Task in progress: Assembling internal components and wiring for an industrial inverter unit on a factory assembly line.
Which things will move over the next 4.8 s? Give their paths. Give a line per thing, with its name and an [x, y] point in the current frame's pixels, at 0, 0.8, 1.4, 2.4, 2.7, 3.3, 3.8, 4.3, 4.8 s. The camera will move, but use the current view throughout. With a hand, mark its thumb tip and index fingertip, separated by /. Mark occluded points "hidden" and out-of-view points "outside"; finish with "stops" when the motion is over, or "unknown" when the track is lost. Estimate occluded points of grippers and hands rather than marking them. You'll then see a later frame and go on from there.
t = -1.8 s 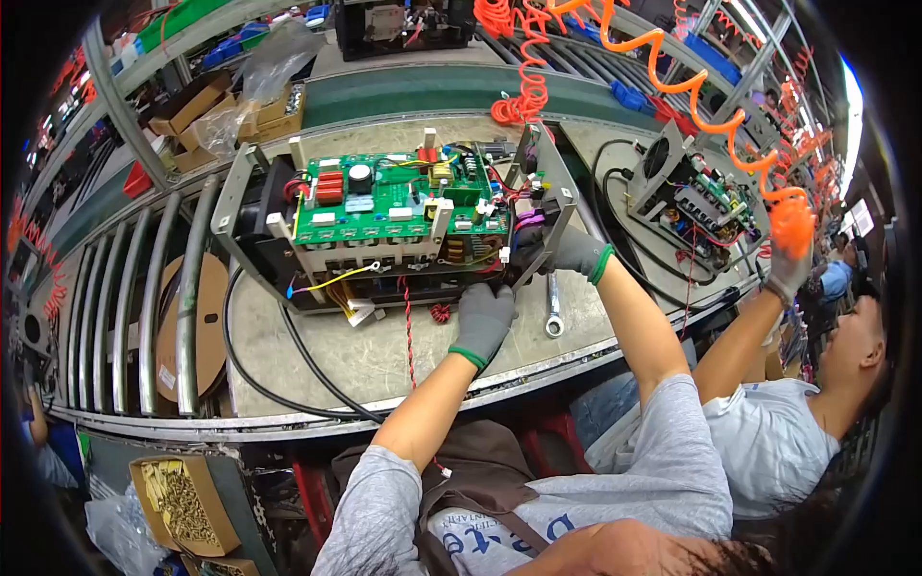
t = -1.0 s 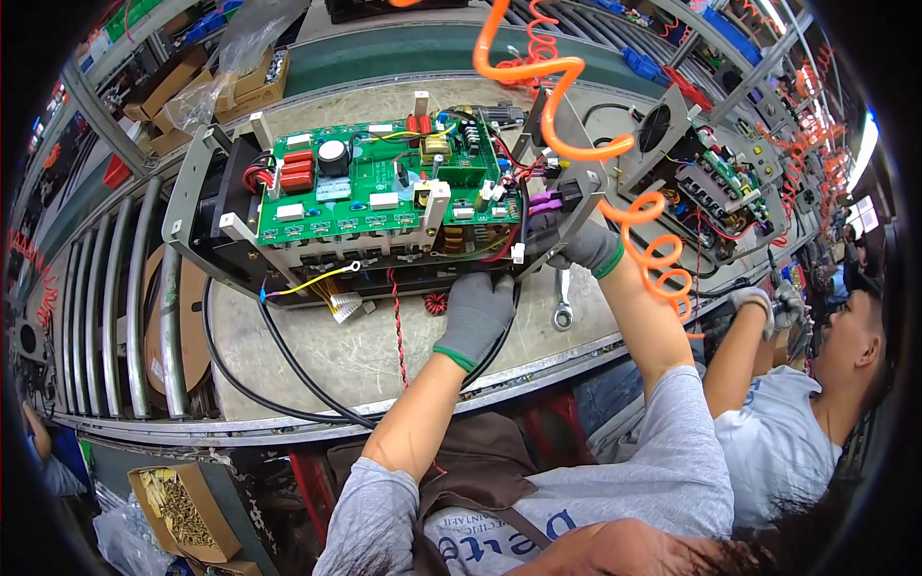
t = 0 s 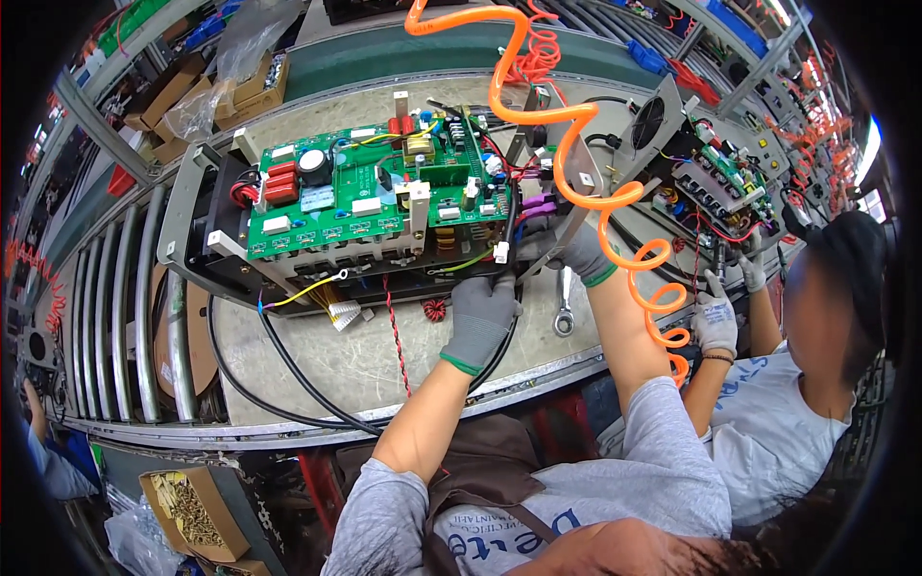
left hand: [509, 271]/[511, 286] [518, 270]/[518, 274] [512, 277]/[515, 274] [507, 268]/[509, 271] [506, 263]/[509, 268] [495, 251]/[497, 263] [506, 255]/[507, 262] [502, 258]/[505, 258] [493, 252]/[495, 252]
right hand: [521, 253]/[513, 229] [525, 252]/[515, 204] [527, 229]/[524, 201] [543, 221]/[548, 193] [545, 212]/[547, 190] [530, 226]/[522, 204] [532, 200]/[528, 227] [534, 202]/[529, 229] [547, 193]/[540, 225]

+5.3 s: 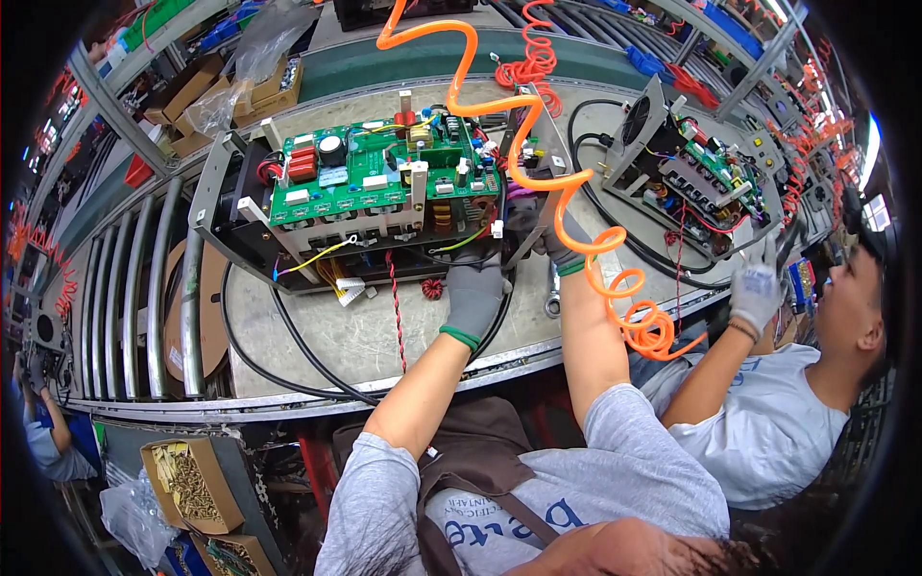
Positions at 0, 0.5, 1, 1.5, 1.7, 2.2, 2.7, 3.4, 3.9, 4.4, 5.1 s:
black pneumatic angle wrench with orange hose: [764, 262] [764, 262] [764, 262] [764, 262] [764, 262] [764, 262] [764, 262] [598, 229] [614, 240] [631, 366] [463, 394]
left hand: [498, 244]/[497, 243] [496, 245]/[496, 247] [493, 246]/[491, 248] [490, 243]/[494, 248] [494, 243]/[496, 244] [496, 248]/[493, 244] [495, 245]/[495, 244] [504, 277]/[497, 269] [507, 334]/[507, 311] [581, 395]/[570, 339] [463, 346]/[455, 333]
right hand: [527, 200]/[525, 200] [508, 219]/[507, 208] [508, 217]/[507, 208] [506, 215]/[506, 211] [507, 214]/[508, 211] [505, 217]/[503, 215] [510, 216]/[503, 209] [583, 231]/[605, 200] [606, 235]/[607, 237] [625, 412]/[613, 384] [519, 409]/[529, 378]

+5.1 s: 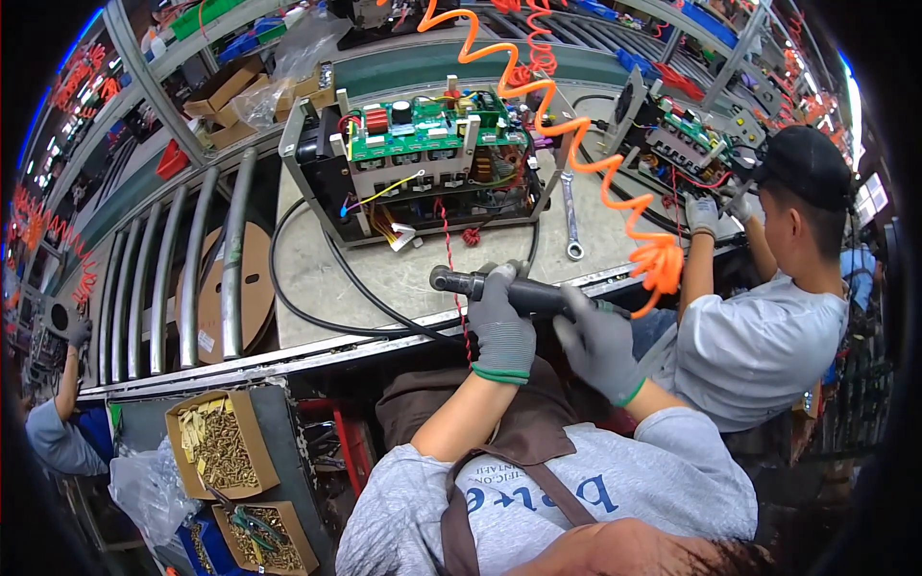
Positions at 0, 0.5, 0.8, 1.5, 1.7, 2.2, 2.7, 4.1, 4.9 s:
black pneumatic angle wrench with orange hose: [516, 294] [531, 280] [524, 297] [518, 268] [514, 270] [517, 268] [518, 267] [551, 283] [644, 203]
left hand: [507, 269]/[498, 263] [533, 252]/[546, 268] [530, 279]/[512, 268] [535, 261]/[497, 238] [534, 271]/[485, 242] [533, 269]/[495, 246] [537, 267]/[492, 242] [540, 252]/[520, 258] [341, 222]/[326, 204]
right hand: [559, 323]/[565, 290] [551, 335]/[550, 303] [546, 318]/[544, 300] [539, 209]/[535, 189] [538, 210]/[534, 190] [540, 209]/[535, 195] [540, 209]/[534, 195] [563, 320]/[565, 280] [678, 173]/[664, 172]

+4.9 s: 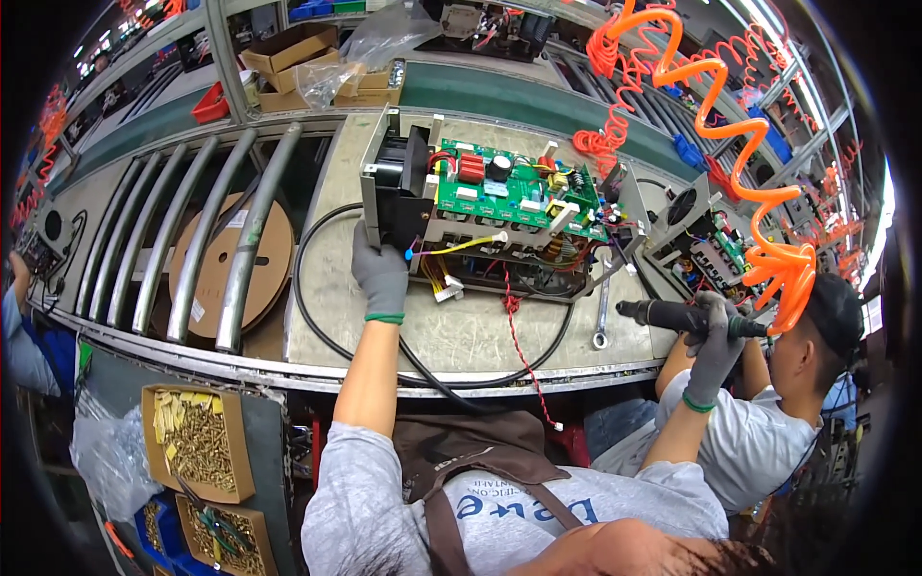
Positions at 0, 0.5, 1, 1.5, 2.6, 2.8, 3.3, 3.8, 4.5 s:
black pneumatic angle wrench with orange hose: [680, 317] [627, 284] [596, 278] stops
left hand: [381, 242]/[370, 217] [387, 249]/[376, 214] [390, 247]/[373, 217] [445, 298]/[431, 282] [443, 278]/[446, 290] [439, 277]/[443, 293] [447, 279]/[449, 276] [442, 276]/[436, 270] [437, 276]/[439, 269]
right hand: [720, 302]/[707, 295] [638, 297]/[633, 287] [506, 351]/[504, 336] [470, 273]/[479, 264] [455, 284]/[462, 291] [447, 284]/[455, 302] [465, 292]/[463, 270] [474, 291]/[475, 263] [463, 279]/[465, 262]

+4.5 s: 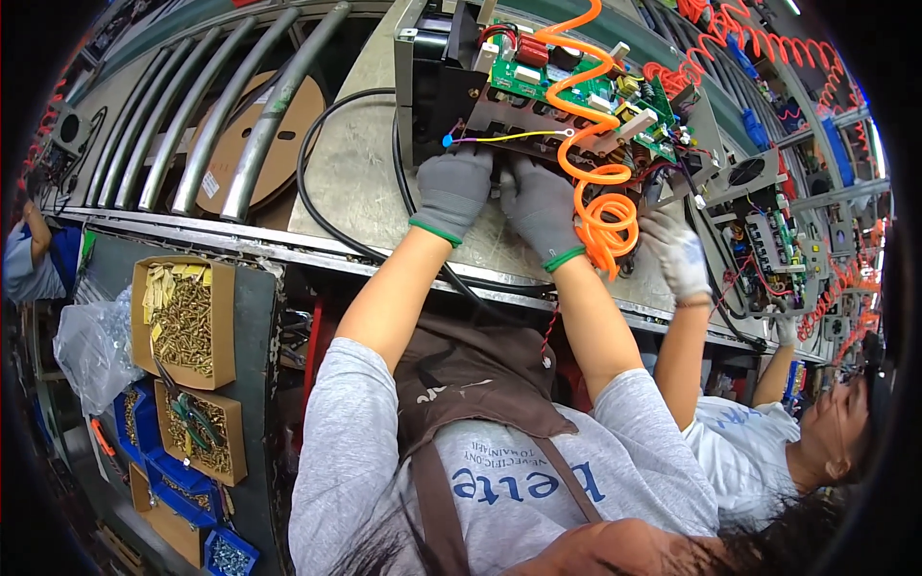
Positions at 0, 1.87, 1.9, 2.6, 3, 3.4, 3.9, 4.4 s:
left hand: [475, 166]/[478, 159] [478, 170]/[485, 184] [486, 167]/[493, 186] [491, 169]/[500, 173] [482, 165]/[490, 178] [485, 175]/[479, 166] [469, 175]/[474, 168] [476, 175]/[478, 159]
right hand: [505, 172]/[509, 156] [504, 182]/[503, 193] [504, 184]/[512, 194] [498, 194]/[503, 166] [502, 197]/[507, 179] [510, 187]/[508, 166] [503, 176]/[509, 156] [500, 171]/[505, 162]

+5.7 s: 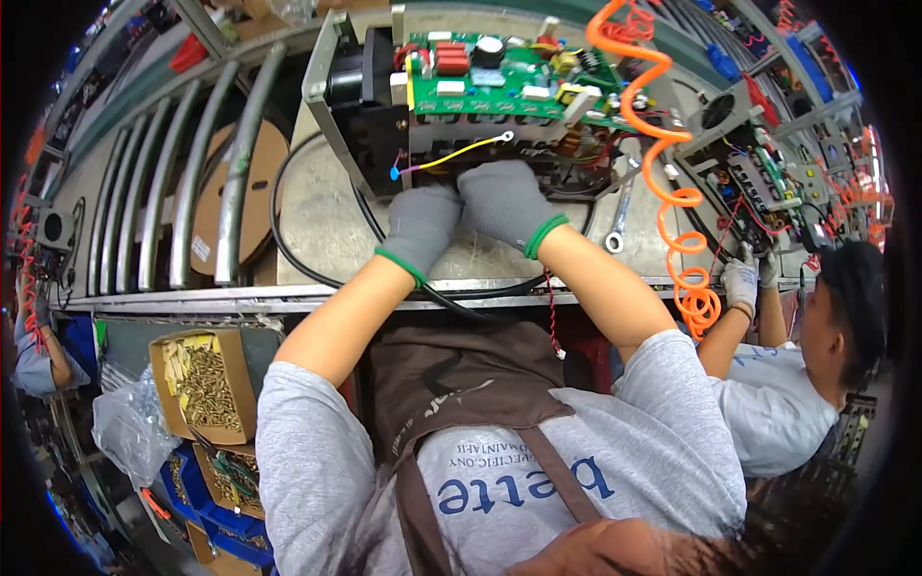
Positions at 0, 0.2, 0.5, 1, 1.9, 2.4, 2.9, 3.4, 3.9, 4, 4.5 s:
open inverter unit with green circuit board: [487, 104] [487, 104] [487, 104] [490, 99] [396, 107] [394, 107] [429, 96] stops
silver combination wrench: [622, 206] [622, 206] [622, 206] [622, 206] [622, 206] [582, 236] [375, 288] [369, 237] [354, 238] [348, 239] [361, 235]
left hand: [444, 209]/[441, 209] [434, 214]/[430, 194] [438, 202]/[436, 191] [408, 161]/[333, 159] [295, 106]/[299, 97] [388, 225]/[380, 213] [388, 314]/[371, 276] [378, 248]/[383, 230] [380, 239]/[376, 236] [381, 238]/[375, 230] [411, 248]/[396, 235]
right hand: [472, 200]/[478, 201] [475, 201]/[476, 200] [467, 195]/[465, 183] [613, 177]/[617, 155] [560, 217]/[550, 196] [573, 243]/[569, 233] [527, 241]/[534, 201] [541, 191]/[542, 171] [525, 188]/[524, 178] [525, 193]/[521, 183] [519, 203]/[514, 193]

